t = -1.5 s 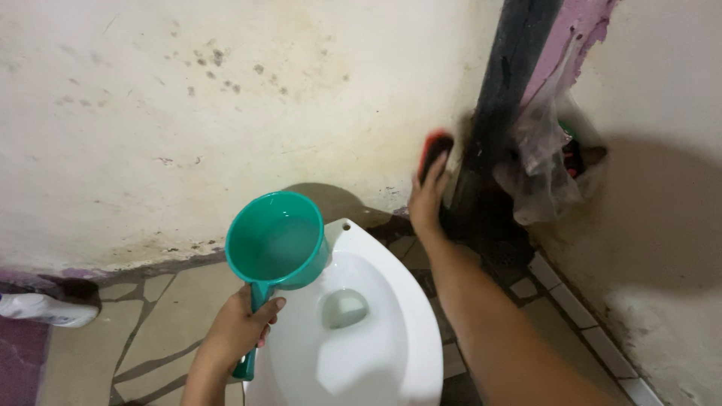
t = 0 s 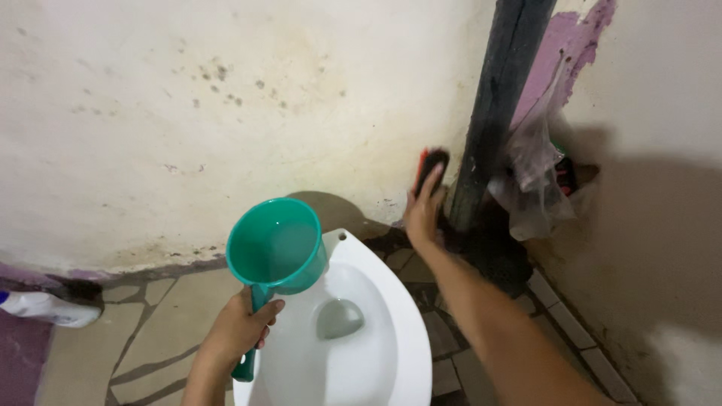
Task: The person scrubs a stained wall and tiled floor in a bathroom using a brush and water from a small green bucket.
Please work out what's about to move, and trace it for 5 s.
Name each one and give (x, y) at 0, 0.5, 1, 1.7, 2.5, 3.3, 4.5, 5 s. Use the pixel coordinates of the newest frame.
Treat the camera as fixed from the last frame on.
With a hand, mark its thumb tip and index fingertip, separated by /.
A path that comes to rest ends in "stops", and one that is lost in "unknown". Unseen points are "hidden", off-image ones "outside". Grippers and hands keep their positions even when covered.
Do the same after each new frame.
green plastic water dipper: (276, 247) (274, 253) (282, 260) (296, 260) (297, 252) (274, 258) (265, 266) (259, 264)
black scrub brush with red bristles: (430, 175) (437, 144) (387, 193) (321, 203) (436, 149) (374, 160) (321, 204) (349, 199)
left hand: (281, 302)/(272, 307) (278, 305)/(268, 310) (283, 309)/(274, 313) (301, 310)/(285, 318) (304, 302)/(288, 317) (275, 307)/(262, 309) (267, 317)/(252, 320) (264, 316)/(249, 317)
right hand: (409, 182)/(447, 157) (411, 167)/(453, 134) (404, 214)/(394, 176) (346, 213)/(319, 189) (410, 170)/(446, 147) (404, 188)/(368, 172) (349, 212)/(321, 210) (378, 203)/(343, 205)

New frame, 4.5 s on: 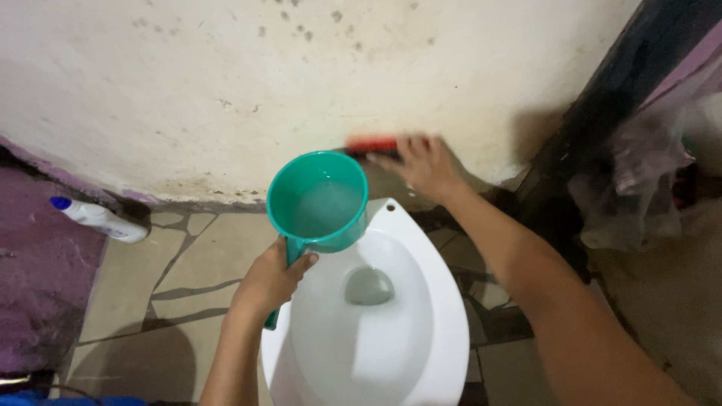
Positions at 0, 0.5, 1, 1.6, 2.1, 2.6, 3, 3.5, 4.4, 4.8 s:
green plastic water dipper: (317, 203) (312, 200) (311, 197) (303, 198) (334, 207) (340, 208) (331, 203) (329, 195) (332, 185) (329, 186)
black scrub brush with red bristles: (381, 148) (414, 146) (438, 128) (456, 158) (361, 175) (367, 158) (418, 159) (400, 163) (438, 128) (469, 136)
left hand: (314, 255)/(298, 255) (312, 254)/(295, 252) (312, 253)/(294, 256) (303, 256)/(288, 262) (329, 256)/(309, 249) (332, 256)/(308, 248) (324, 252)/(302, 247) (324, 248)/(301, 245) stops
right hand: (411, 161)/(381, 154) (446, 157)/(406, 152) (474, 150)/(428, 144) (468, 177)/(465, 151) (403, 178)/(357, 162) (384, 153)/(373, 152) (447, 154)/(418, 147) (419, 174)/(401, 166) (462, 148)/(435, 141) (469, 158)/(471, 135)

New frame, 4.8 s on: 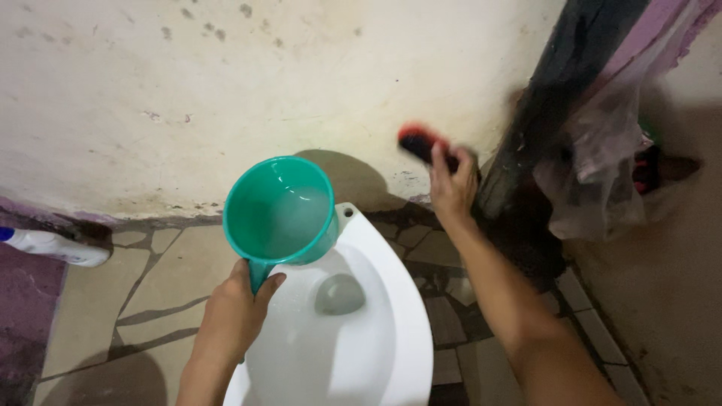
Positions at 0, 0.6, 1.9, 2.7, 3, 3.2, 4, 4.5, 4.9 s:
green plastic water dipper: (280, 212) (280, 211) (137, 290) (182, 315) (180, 303) (163, 299) (203, 300) (195, 320) (191, 322)
black scrub brush with red bristles: (428, 148) (481, 117) (270, 188) (230, 217) (185, 278) (212, 288) (176, 174) (162, 173) (224, 208)
left hand: (280, 276)/(257, 273) (282, 277)/(259, 278) (157, 329)/(146, 362) (191, 353)/(187, 379) (188, 343)/(178, 358) (177, 338)/(168, 349) (209, 341)/(205, 357) (202, 355)/(202, 373) (195, 349)/(205, 368)
right hand: (430, 169)/(429, 147) (444, 148)/(494, 132) (290, 186)/(257, 186) (239, 209)/(221, 210) (217, 265)/(180, 265) (223, 286)/(208, 272) (198, 179)/(188, 178) (185, 180)/(175, 176) (227, 202)/(221, 203)

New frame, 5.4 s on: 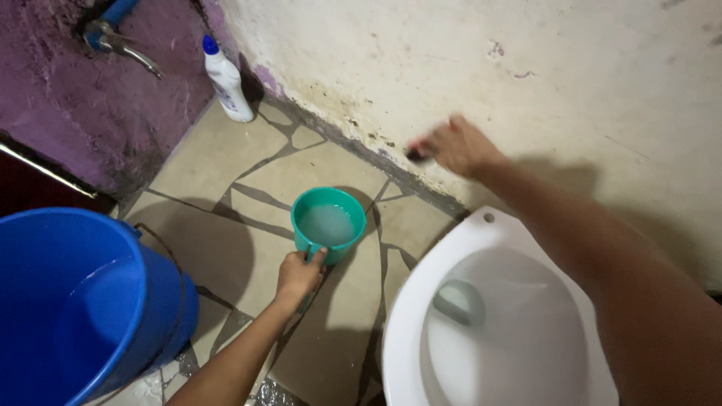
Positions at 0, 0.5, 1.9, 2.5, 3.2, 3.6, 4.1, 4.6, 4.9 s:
green plastic water dipper: (328, 223) (324, 216) (277, 223) (306, 227) (303, 226) (295, 217) (314, 177) (340, 181) (345, 155)
black scrub brush with red bristles: (424, 150) (407, 154) (368, 175) (353, 179) (227, 211) (221, 215) (263, 178) (283, 145) (314, 155)
left hand: (323, 248)/(318, 269) (321, 245)/(316, 260) (297, 256)/(289, 263) (312, 230)/(312, 241) (231, 216)/(232, 207) (227, 207)/(235, 216) (266, 185)/(253, 185) (277, 149)/(273, 158) (302, 161)/(290, 154)
right hand: (435, 143)/(415, 137) (420, 153)/(411, 148) (378, 168)/(375, 165) (354, 210)/(367, 177) (309, 246)/(311, 247) (302, 241)/(313, 245) (340, 203)/(351, 211) (365, 214)/(371, 211) (364, 195)/(369, 191)

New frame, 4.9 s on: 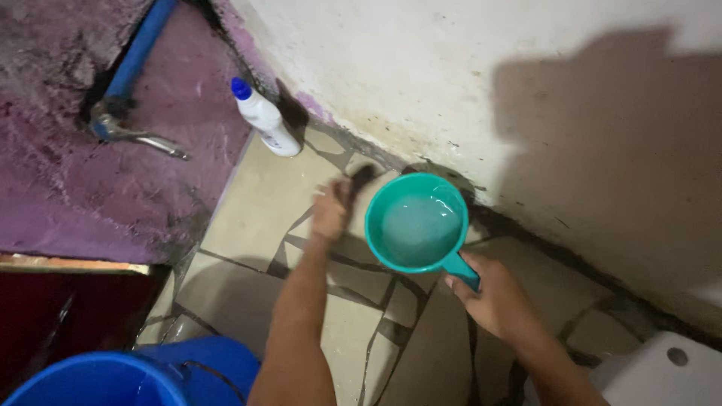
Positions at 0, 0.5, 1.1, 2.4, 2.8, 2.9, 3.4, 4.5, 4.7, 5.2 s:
green plastic water dipper: (416, 223) (418, 218) (428, 214) (395, 233) (379, 260) (380, 269) (419, 242) (447, 211) (456, 205) (462, 185)
black scrub brush with red bristles: (357, 184) (330, 173) (355, 207) (430, 372) (351, 325) (398, 345) (387, 300) (469, 276) (369, 199) (435, 227)
left hand: (343, 193)/(328, 184) (331, 191)/(324, 172) (360, 223)/(357, 215) (385, 353)/(381, 335) (335, 342)/(337, 331) (347, 339)/(348, 329) (367, 319)/(362, 303) (446, 283)/(455, 265) (386, 216)/(373, 211) (437, 229)/(431, 215)
right hand: (449, 281)/(450, 268) (446, 275)/(447, 258) (445, 264)/(444, 247) (435, 276)/(438, 252) (430, 298)/(429, 259) (430, 301)/(427, 267) (452, 281)/(458, 250) (493, 251)/(488, 241) (513, 252)/(505, 230) (516, 240)/(513, 217)

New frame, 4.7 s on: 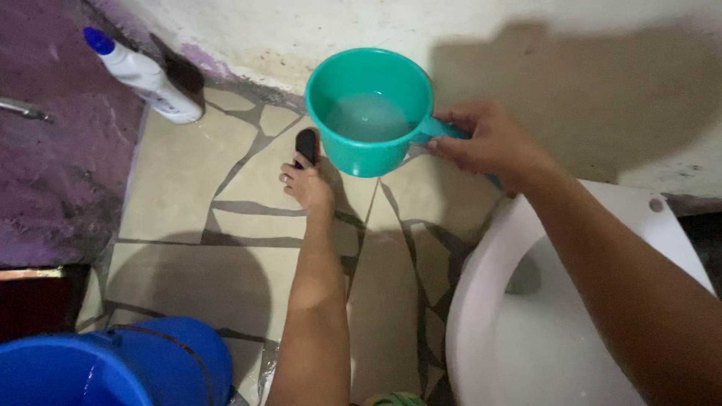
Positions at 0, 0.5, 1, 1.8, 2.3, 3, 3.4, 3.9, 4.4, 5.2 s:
green plastic water dipper: (369, 111) (370, 90) (368, 106) (369, 118) (372, 166) (366, 188) (365, 199) (350, 211) (362, 207) (352, 193)
black scrub brush with red bristles: (306, 152) (378, 165) (490, 209) (298, 168) (306, 196) (357, 244) (287, 261) (270, 317) (348, 272) outside
left hand: (327, 166)/(313, 164) (380, 166)/(371, 155) (429, 197)/(423, 184) (313, 180)/(309, 182) (310, 213)/(295, 202) (348, 251)/(347, 237) (297, 271)/(290, 269) (299, 318)/(290, 310) (360, 291)/(337, 278) outside
right hand: (433, 144)/(425, 129) (435, 135)/(430, 115) (436, 149)/(429, 124) (421, 160)/(423, 132) (429, 183)/(417, 167) (425, 192)/(405, 176) (422, 195)/(406, 181) (418, 218)/(399, 200) (419, 207)/(405, 197) (408, 214)/(396, 185)

